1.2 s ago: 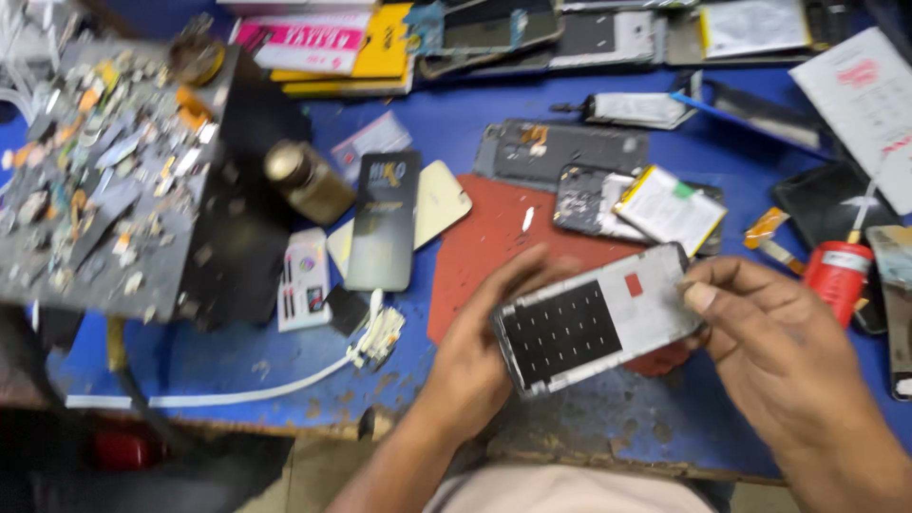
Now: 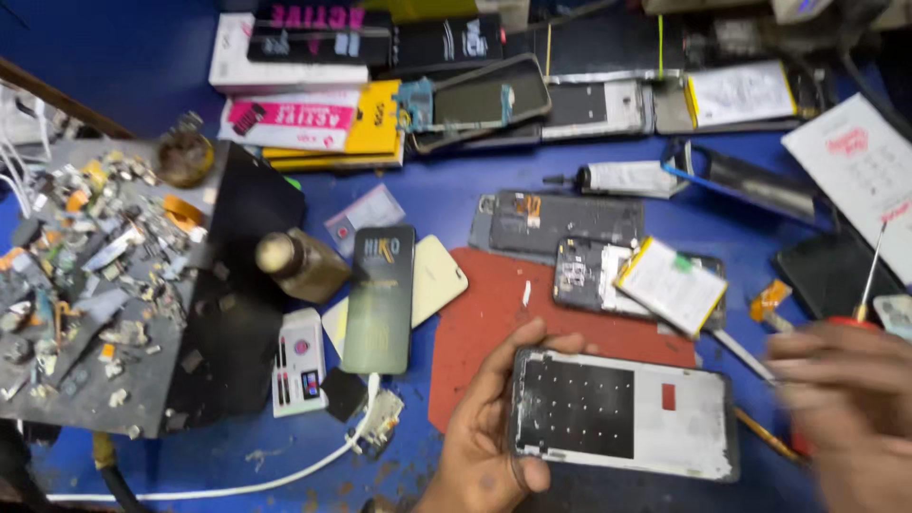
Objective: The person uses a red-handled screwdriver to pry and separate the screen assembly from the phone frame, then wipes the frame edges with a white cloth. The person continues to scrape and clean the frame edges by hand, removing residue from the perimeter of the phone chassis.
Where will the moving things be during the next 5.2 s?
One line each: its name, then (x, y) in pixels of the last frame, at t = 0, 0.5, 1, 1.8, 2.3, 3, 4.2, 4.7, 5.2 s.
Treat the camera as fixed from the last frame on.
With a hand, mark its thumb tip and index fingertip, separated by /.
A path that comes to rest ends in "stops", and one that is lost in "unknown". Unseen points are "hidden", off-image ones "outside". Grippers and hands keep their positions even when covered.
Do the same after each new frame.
phone chassis with black and silver plate: (623, 415) (606, 461) (606, 466) (605, 450) (604, 447) outside (588, 458) (596, 453) (596, 449)
left hand: (538, 472)/(541, 327) outside/(546, 367) outside/(547, 371) outside/(535, 363) outside/(531, 355) (484, 489)/(566, 384) (523, 511)/(544, 362) (527, 507)/(538, 362) (530, 504)/(538, 362)
right hand: (766, 381)/(777, 372) (564, 452)/(559, 418) (553, 449)/(551, 416) (580, 416)/(584, 400) (543, 449)/(540, 423) (575, 426)/(562, 406) (544, 464)/(544, 441) (535, 463)/(542, 444) (527, 471)/(537, 452)

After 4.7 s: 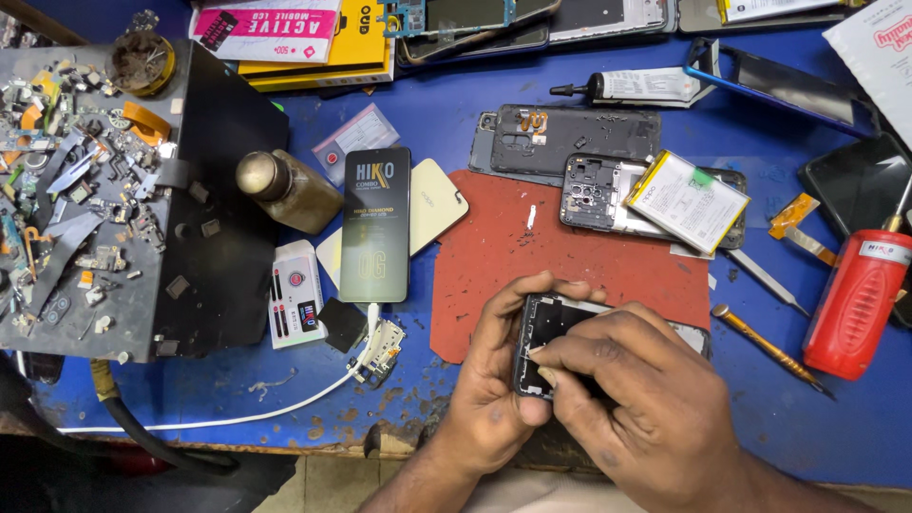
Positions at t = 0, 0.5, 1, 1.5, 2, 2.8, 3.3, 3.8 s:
phone chassis with black and silver plate: (610, 356) (610, 353) (610, 364) (574, 417) (555, 419) (521, 334) (463, 323) (674, 430)
left hand: (539, 406)/(549, 274) (542, 404)/(548, 274) (531, 410)/(558, 280) (481, 335)/(555, 270) (477, 310)/(556, 270) (451, 241)/(522, 230) (377, 278)/(430, 227) (725, 475)/(718, 448)
right hand: (545, 371)/(552, 350) (537, 379)/(547, 358) (542, 411)/(539, 387) (543, 331)/(543, 309) (526, 347)/(523, 326) (521, 461)/(504, 440) (649, 372)/(635, 351) (697, 457)/(738, 348)

